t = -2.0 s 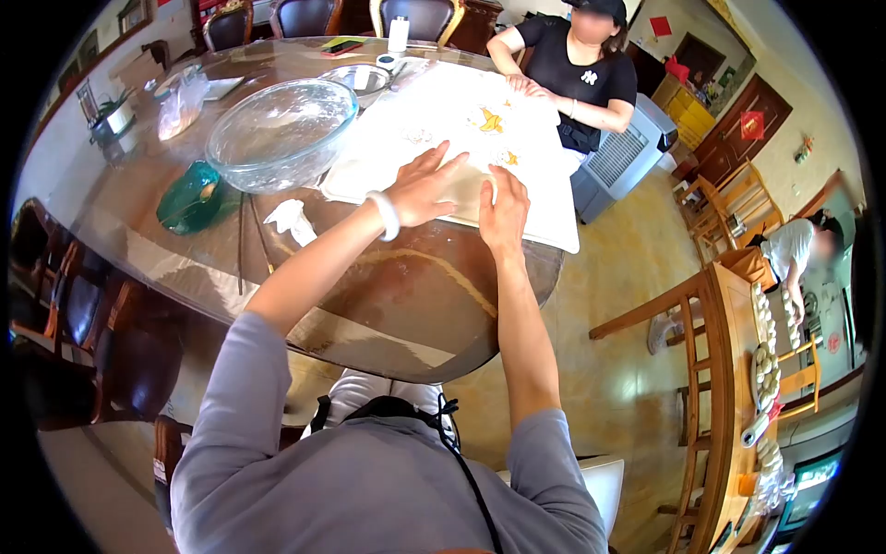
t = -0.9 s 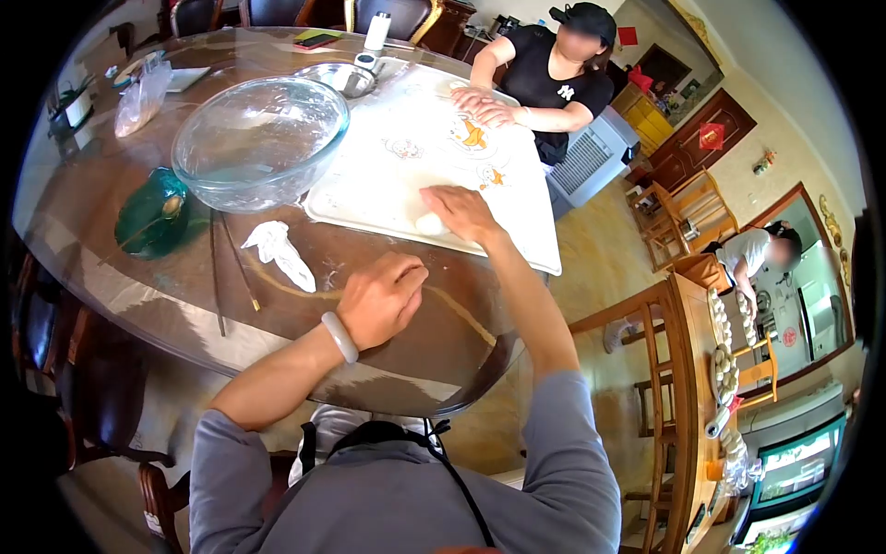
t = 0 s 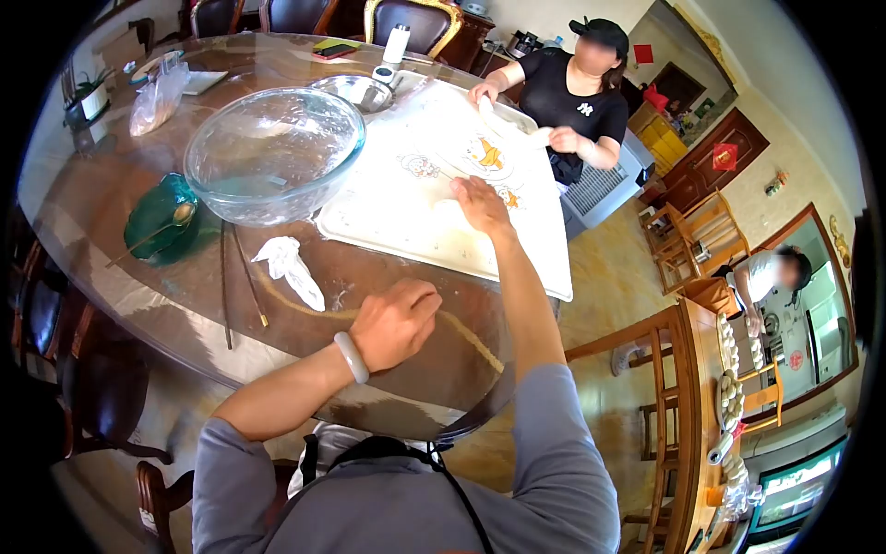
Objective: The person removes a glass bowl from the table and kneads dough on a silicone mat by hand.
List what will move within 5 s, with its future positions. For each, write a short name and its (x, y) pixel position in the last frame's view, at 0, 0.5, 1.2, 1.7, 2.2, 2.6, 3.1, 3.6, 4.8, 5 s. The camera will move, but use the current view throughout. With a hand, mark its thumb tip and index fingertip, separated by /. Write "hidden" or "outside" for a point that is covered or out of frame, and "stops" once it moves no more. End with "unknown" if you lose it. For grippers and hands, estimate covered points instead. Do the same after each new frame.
lump of white dough: (468, 205) (447, 240) (445, 239) (458, 212) (445, 250) (454, 212) (440, 243) (444, 207) (458, 220) (457, 219)
left hand: (429, 317)/(436, 304) (428, 327)/(437, 311) (429, 325)/(437, 312) (430, 334)/(441, 318) (432, 329)/(435, 318) (430, 331)/(439, 318) (430, 330)/(435, 320) (432, 332)/(436, 321) (432, 335)/(432, 327) (425, 326)/(424, 318)
right hand: (455, 188)/(461, 184) (448, 220)/(456, 219) (439, 222)/(447, 211) (441, 191)/(449, 190) (434, 244)/(445, 240) (435, 195)/(445, 191) (433, 244)/(442, 220) (444, 192)/(450, 180) (453, 180)/(462, 185) (453, 183)/(458, 195)

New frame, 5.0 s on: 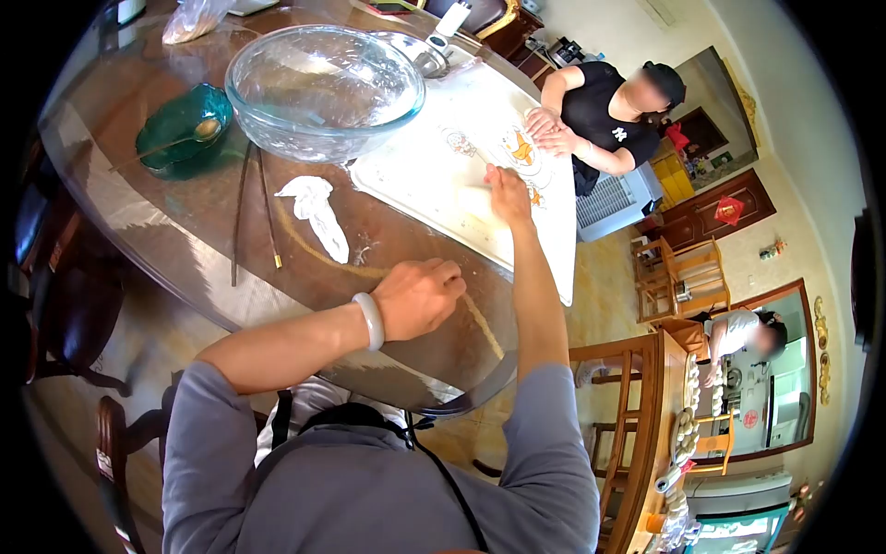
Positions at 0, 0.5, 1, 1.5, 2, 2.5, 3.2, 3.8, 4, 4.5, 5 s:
lump of white dough: (486, 202) (477, 223) (476, 211) (473, 204) (479, 203) (503, 217) (493, 202) (497, 203) stops
right hand: (492, 168)/(491, 180) (482, 193)/(488, 187) (473, 189)/(475, 182) (468, 183)/(475, 170) (466, 207)/(483, 187) (535, 198)/(533, 206) (482, 169)/(488, 170) (496, 170)/(500, 163) (504, 168)/(506, 167) (515, 187)/(516, 186) (515, 238)/(526, 216)

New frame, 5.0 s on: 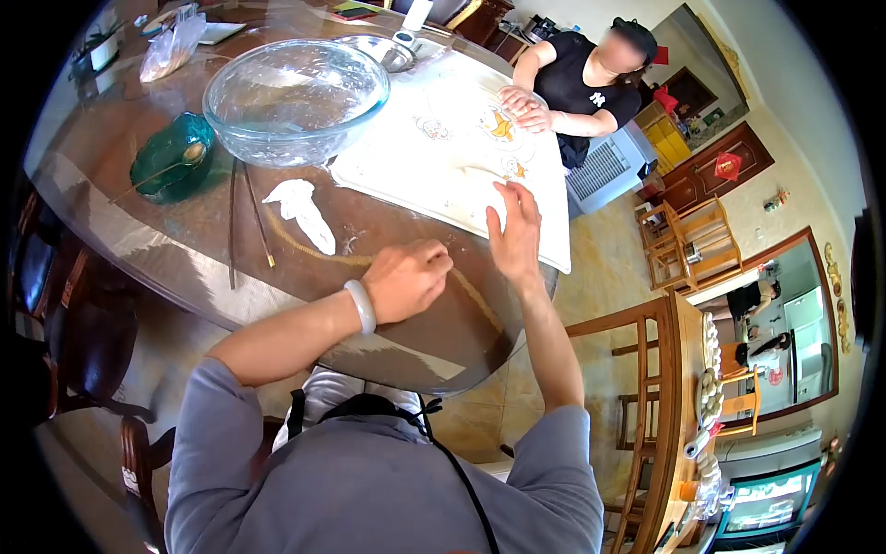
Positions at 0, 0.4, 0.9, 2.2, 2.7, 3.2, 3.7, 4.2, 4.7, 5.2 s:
left hand: (440, 276)/(446, 266) (432, 253)/(437, 243) (503, 261)/(510, 248) (597, 262)/(596, 251) (458, 249)/(461, 242) (456, 264)/(462, 257) (436, 264)/(442, 257) (440, 273)/(449, 261) (443, 275)/(447, 267) (444, 289)/(447, 278)
right hand: (494, 208)/(501, 185) (388, 418)/(374, 397) (308, 482)/(270, 449) (453, 553)/outside (656, 515)/(669, 508) unknown

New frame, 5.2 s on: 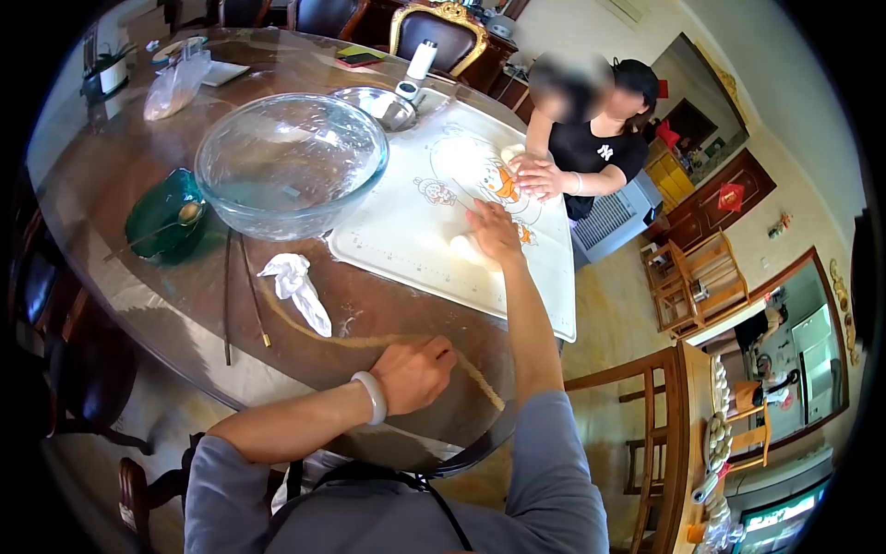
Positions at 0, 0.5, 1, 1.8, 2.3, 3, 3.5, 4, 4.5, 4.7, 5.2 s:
lump of white dough: (473, 249) (475, 267) (475, 255) (486, 259) (513, 278) (503, 281) (503, 279) (497, 286) (498, 282) (503, 297) (501, 280)
right hand: (470, 216)/(476, 202) (481, 250)/(488, 252) (472, 214)/(476, 215) (513, 249)/(527, 250) (529, 244)/(535, 256) (507, 236)/(510, 256) (503, 231)/(509, 249) (499, 247)/(503, 254) (503, 237)/(510, 249) (517, 259)/(524, 272) (501, 236)/(507, 245)

